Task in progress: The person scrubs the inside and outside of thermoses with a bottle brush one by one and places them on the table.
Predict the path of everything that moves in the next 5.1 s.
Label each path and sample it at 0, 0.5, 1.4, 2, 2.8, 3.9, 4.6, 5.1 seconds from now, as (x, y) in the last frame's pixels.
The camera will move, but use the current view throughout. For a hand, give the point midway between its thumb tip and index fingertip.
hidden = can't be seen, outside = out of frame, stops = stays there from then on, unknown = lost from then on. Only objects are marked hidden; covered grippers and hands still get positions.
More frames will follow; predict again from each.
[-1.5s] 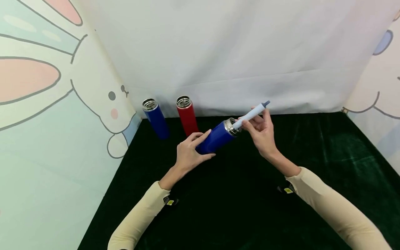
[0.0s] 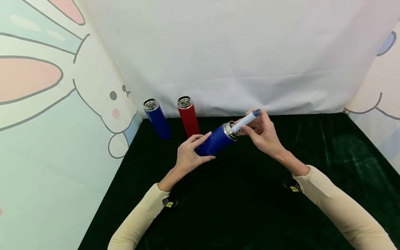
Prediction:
blue thermos: (216, 140) (214, 138) (210, 137) (219, 135) (217, 135) (212, 136) (209, 137) (199, 136)
sponge bottle brush with pale blue handle: (234, 130) (247, 117) (257, 111) (248, 114) (238, 117) (257, 108) (261, 106) (276, 99)
left hand: (213, 145) (210, 144) (206, 142) (213, 141) (212, 142) (208, 142) (204, 142) (194, 141)
right hand: (246, 119) (272, 98) (288, 89) unknown

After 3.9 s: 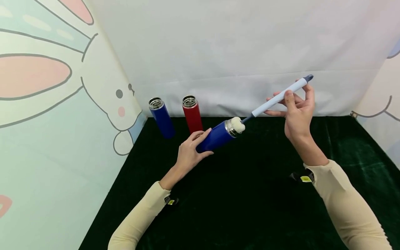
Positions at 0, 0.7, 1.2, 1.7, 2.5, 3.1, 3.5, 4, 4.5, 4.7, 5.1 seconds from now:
blue thermos: (216, 136) (213, 137) (203, 136) (207, 135) (206, 137) (212, 138) (208, 135) (207, 133) (211, 137) stops
sponge bottle brush with pale blue handle: (262, 109) (266, 107) (282, 101) (272, 108) (264, 106) (267, 99) (268, 110) (267, 111) (263, 101) (263, 100) (269, 101)
left hand: (212, 142) (208, 142) (198, 141) (203, 140) (204, 141) (207, 143) (203, 139) (203, 138) (205, 140) stops
right hand: (295, 84) (303, 81) (319, 77) (300, 84) (296, 85) (299, 81) (295, 87) (298, 88) (298, 83) (298, 82) (302, 85)

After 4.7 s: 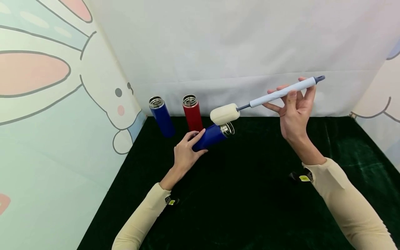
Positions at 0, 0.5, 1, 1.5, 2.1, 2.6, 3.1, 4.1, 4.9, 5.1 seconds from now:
blue thermos: (212, 136) (211, 135) (209, 131) (214, 137) (217, 138) (220, 139) (217, 137) (215, 134) (222, 142) (223, 142)
sponge bottle brush with pale blue handle: (265, 99) (271, 100) (278, 106) (271, 107) (261, 110) (250, 115) (251, 136) (256, 142) (248, 114) (248, 113)
left hand: (206, 141) (205, 140) (205, 138) (211, 137) (214, 137) (216, 137) (213, 135) (213, 134) (216, 138) (216, 138)
right hand: (301, 82) (305, 85) (312, 90) (302, 97) (285, 105) (272, 111) (272, 128) (276, 128) (268, 112) (267, 113)

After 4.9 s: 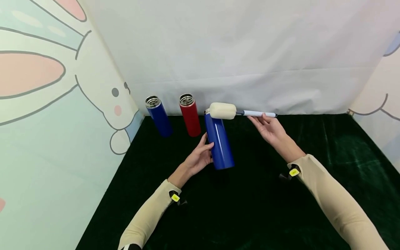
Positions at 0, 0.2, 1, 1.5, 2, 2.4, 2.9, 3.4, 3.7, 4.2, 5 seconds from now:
sponge bottle brush with pale blue handle: (245, 112) (245, 112) (251, 138) (255, 142) (244, 123) (244, 111) (248, 115) (251, 121) (251, 133) (258, 142) (243, 113)
left hand: (212, 136) (213, 137) (208, 135) (204, 133) (210, 138) (212, 139) (213, 141) (211, 137) (208, 135) (205, 135) (209, 138)
right hand: (265, 110) (264, 111) (270, 129) (272, 131) (262, 115) (264, 108) (268, 112) (270, 118) (269, 126) (276, 129) (261, 110)

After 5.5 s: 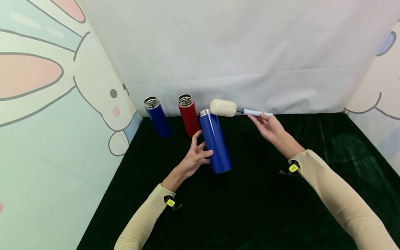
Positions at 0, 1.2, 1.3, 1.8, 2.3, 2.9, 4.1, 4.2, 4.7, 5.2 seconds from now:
blue thermos: (215, 142) (213, 133) (213, 132) (214, 133) (221, 137) (222, 142) (215, 134) (216, 135) (222, 139) (220, 140)
sponge bottle brush with pale blue handle: (244, 111) (257, 136) (259, 139) (260, 139) (251, 120) (245, 109) (261, 141) (261, 141) (254, 128) (246, 114)
left hand: (207, 140) (206, 132) (206, 131) (208, 133) (214, 136) (217, 140) (206, 131) (207, 132) (213, 136) (213, 137)
right hand: (264, 111) (277, 128) (279, 130) (280, 129) (273, 114) (264, 105) (281, 131) (281, 131) (273, 121) (267, 111)

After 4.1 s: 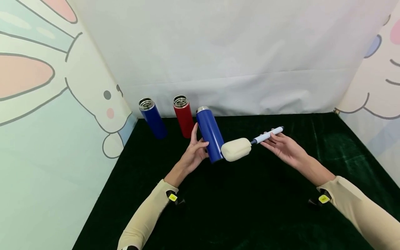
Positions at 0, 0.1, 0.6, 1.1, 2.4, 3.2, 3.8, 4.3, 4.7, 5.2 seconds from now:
blue thermos: (211, 135) (212, 135) (218, 139) (216, 141) (217, 137) (212, 135) (217, 138) (214, 140) (213, 139) (214, 135)
sponge bottle brush with pale blue handle: (256, 141) (256, 141) (249, 129) (241, 115) (249, 126) (258, 143) (247, 125) (240, 113) (242, 117) (251, 130)
left hand: (201, 132) (202, 133) (208, 137) (209, 137) (208, 136) (206, 133) (209, 136) (207, 139) (206, 138) (205, 135)
right hand: (275, 131) (275, 131) (267, 121) (261, 112) (267, 123) (275, 134) (264, 120) (257, 109) (258, 116) (269, 125)

